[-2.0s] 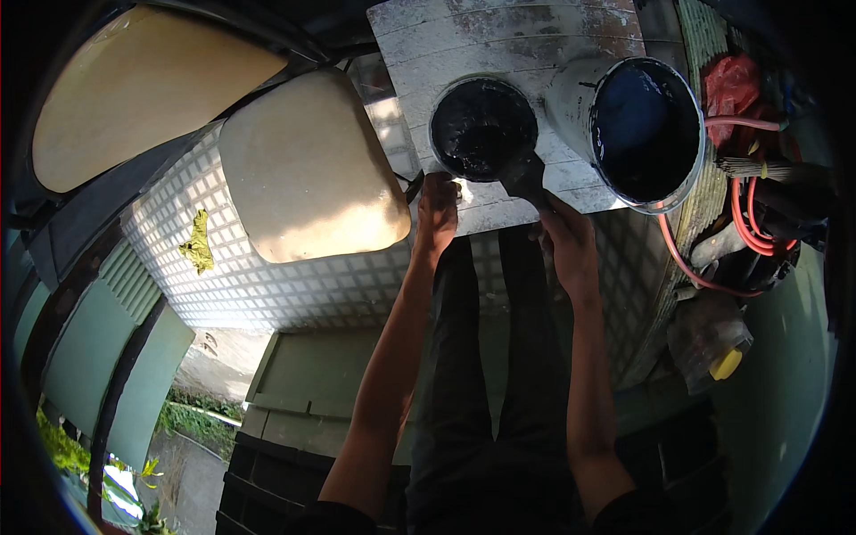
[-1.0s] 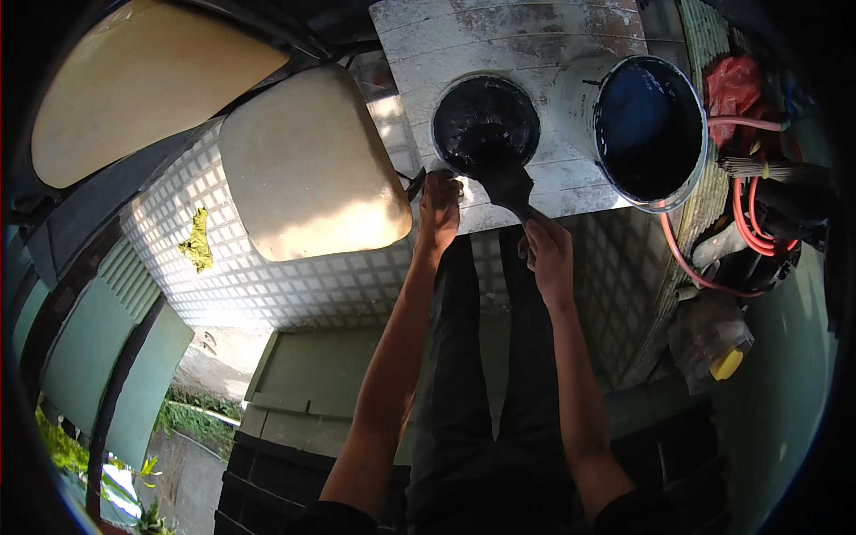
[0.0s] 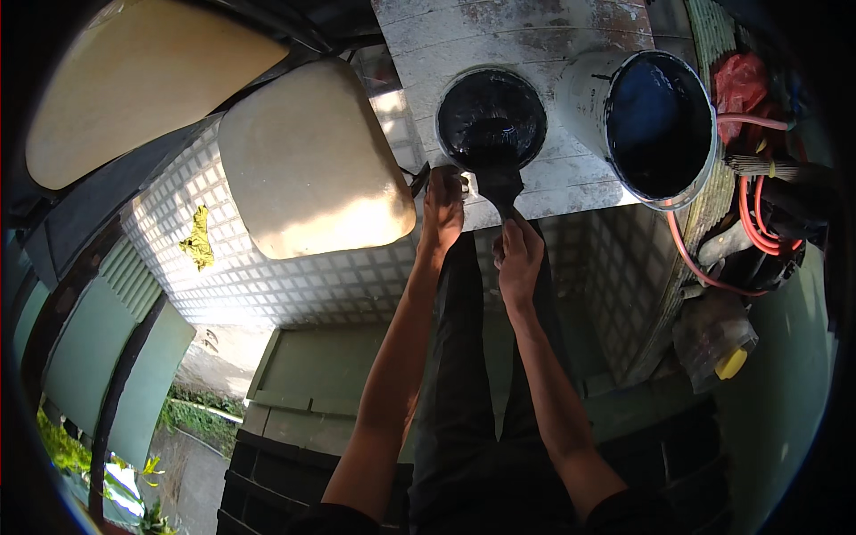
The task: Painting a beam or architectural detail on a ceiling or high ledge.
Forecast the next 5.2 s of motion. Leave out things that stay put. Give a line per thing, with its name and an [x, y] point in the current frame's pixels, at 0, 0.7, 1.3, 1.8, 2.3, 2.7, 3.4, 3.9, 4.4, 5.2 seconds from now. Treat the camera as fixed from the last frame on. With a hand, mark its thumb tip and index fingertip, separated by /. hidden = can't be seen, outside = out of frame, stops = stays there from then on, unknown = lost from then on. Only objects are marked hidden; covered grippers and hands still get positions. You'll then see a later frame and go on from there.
wide paintbrush with red-tipped handle: [503, 197] [502, 181] [517, 202] [562, 272] outside [315, 522] [414, 500] [434, 475] [456, 496] [463, 490]
left hand: [454, 186]/[453, 179] [452, 183]/[453, 176] [453, 195]/[448, 185] [413, 346]/[411, 342] [455, 379]/[458, 373] [479, 385]/[484, 376] [553, 427]/[557, 420] [533, 436]/[537, 437] [531, 447]/[534, 437] [530, 452]/[530, 441]
right hand: [511, 219]/[503, 236] [503, 211]/[504, 193] [525, 236]/[520, 217] [580, 322]/[568, 276] outside outside/[313, 517] [406, 504]/[411, 495] [425, 478]/[429, 471] [451, 497]/[454, 492] [460, 489]/[461, 485]

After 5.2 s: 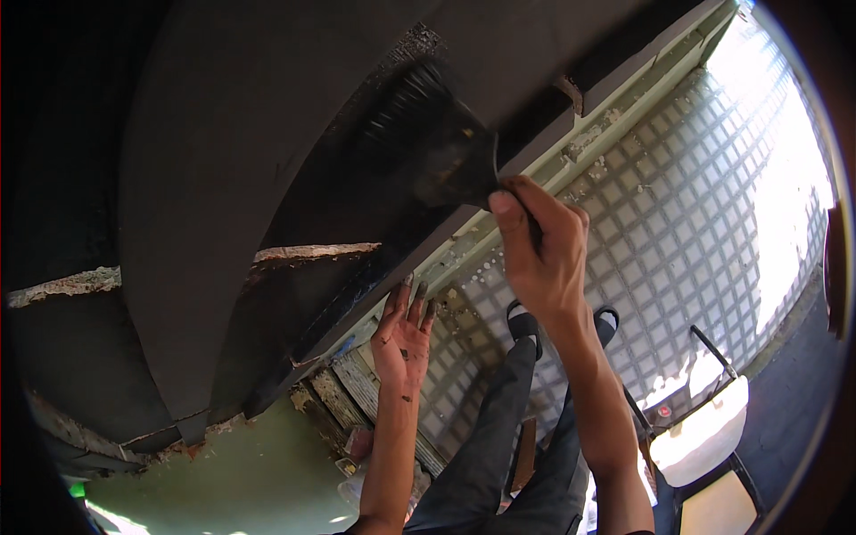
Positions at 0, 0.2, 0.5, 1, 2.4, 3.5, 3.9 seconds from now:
wide paintbrush with red-tipped handle: [468, 171] [508, 201] [502, 176] [520, 185] [520, 194] [520, 236] [664, 405]
left hand: [398, 310]/[396, 279] [393, 313]/[393, 282] [395, 308]/[400, 278] [385, 361]/[394, 338] [281, 250]/[304, 194] [295, 277]/[319, 214] [594, 488]/[609, 453]
right hand: [500, 202]/[499, 202] [535, 222]/[534, 227] [522, 203]/[521, 212] [546, 205]/[545, 221] [548, 213]/[547, 226] [558, 289]/[557, 263] [657, 444]/[649, 417]

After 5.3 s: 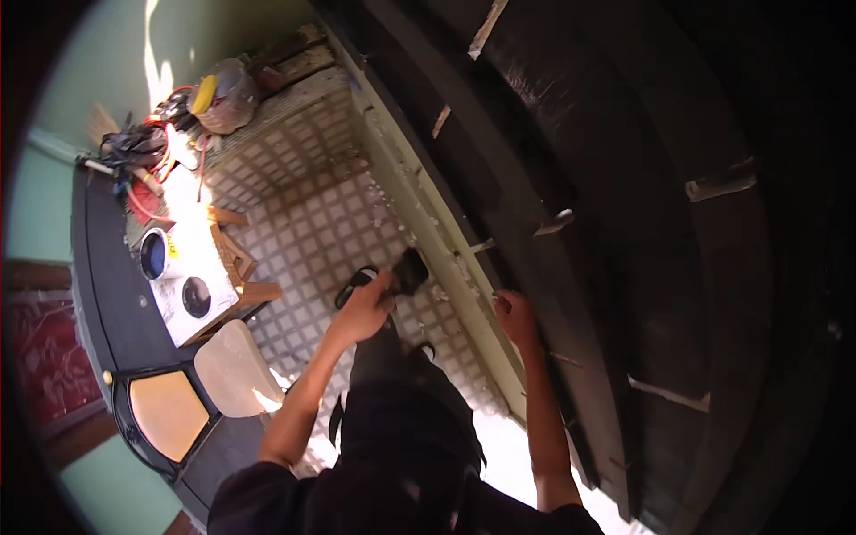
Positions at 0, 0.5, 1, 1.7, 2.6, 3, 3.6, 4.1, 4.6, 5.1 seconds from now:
wide paintbrush with red-tipped handle: [396, 284] [396, 310] [380, 255] [460, 214] [459, 234] [461, 240] [475, 225] [454, 241] [422, 188] [419, 181]
left hand: [390, 295]/[392, 289] [411, 332]/[411, 314] [374, 252]/[372, 249] [449, 218]/[455, 200] [447, 234]/[451, 229] [449, 241]/[456, 234] [455, 237]/[463, 231] [442, 239]/[448, 235] [420, 181]/[418, 189] [401, 179]/[411, 176]
right hand: [489, 301]/[490, 294] [482, 281]/[479, 274] [477, 274]/[475, 268] [476, 281]/[476, 273] [476, 282]/[477, 274] [477, 282]/[476, 274] [472, 284]/[478, 283] stops

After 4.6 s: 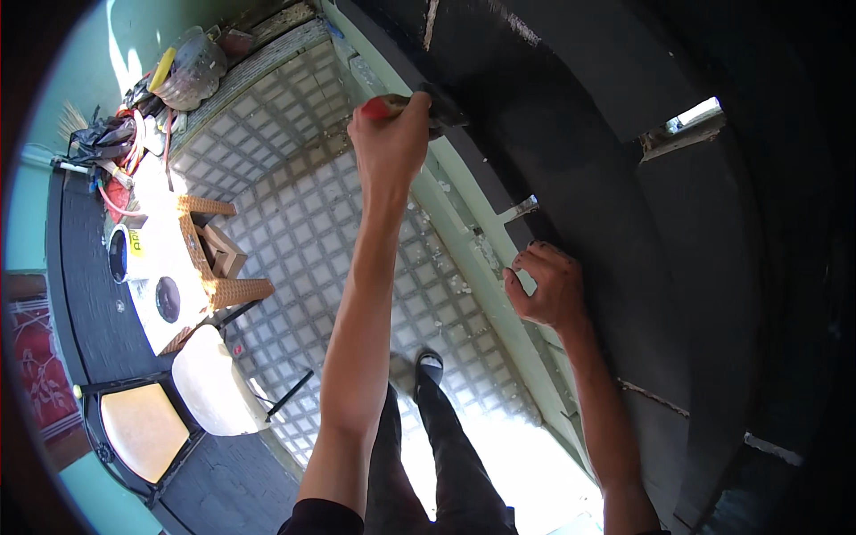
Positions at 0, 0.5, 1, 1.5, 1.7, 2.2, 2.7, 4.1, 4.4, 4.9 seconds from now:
wide paintbrush with red-tipped handle: [421, 111] [414, 97] [441, 145] [521, 183] [534, 179] [531, 171] [504, 186] [510, 160] [456, 172] [511, 194]
left hand: [416, 96]/[416, 115] [381, 94]/[401, 91] [424, 141]/[436, 139] [489, 186]/[506, 179] [509, 188]/[517, 179] [503, 182]/[520, 177] [478, 190]/[493, 188] [518, 163]/[507, 183] [471, 163]/[466, 179] [490, 188]/[504, 191]

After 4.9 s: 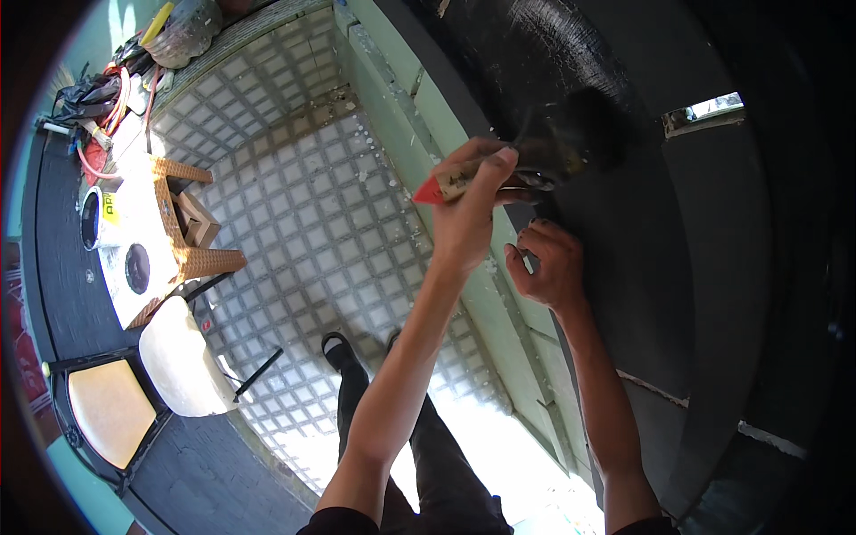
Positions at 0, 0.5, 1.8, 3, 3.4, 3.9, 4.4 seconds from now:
wide paintbrush with red-tipped handle: [524, 160] [549, 163] [527, 191] [476, 114] [481, 91] [481, 88] [462, 32]
left hand: [504, 150]/[516, 158] [525, 164]/[535, 169] [506, 190]/[514, 196] [450, 114]/[463, 126] [449, 87]/[460, 104] [449, 91]/[458, 91] [429, 32]/[449, 28]

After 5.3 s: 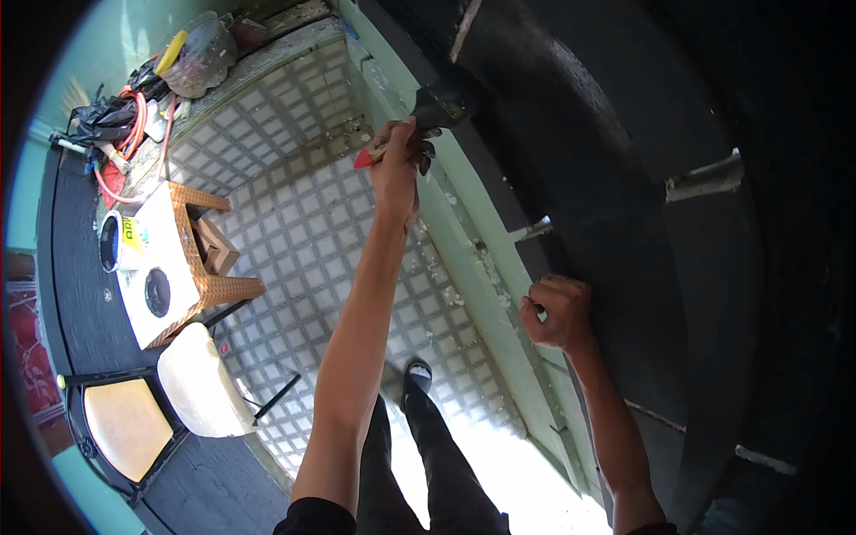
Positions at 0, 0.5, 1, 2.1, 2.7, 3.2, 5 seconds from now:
wide paintbrush with red-tipped handle: [419, 122] [559, 238] [532, 258] [559, 272] [520, 267] [300, 418] [465, 426]
left hand: [408, 122]/[413, 131] [530, 239]/[537, 243] [505, 267]/[516, 261] [533, 274]/[537, 279] [509, 274]/[510, 282] [291, 431]/[299, 432] [444, 260]/[483, 272]
right hand: [529, 300]/[541, 308] [535, 332]/[549, 343] [544, 336]/[557, 347] [548, 334]/[559, 345] [543, 327]/[554, 340] [410, 428]/[411, 421] [445, 442]/[463, 435]

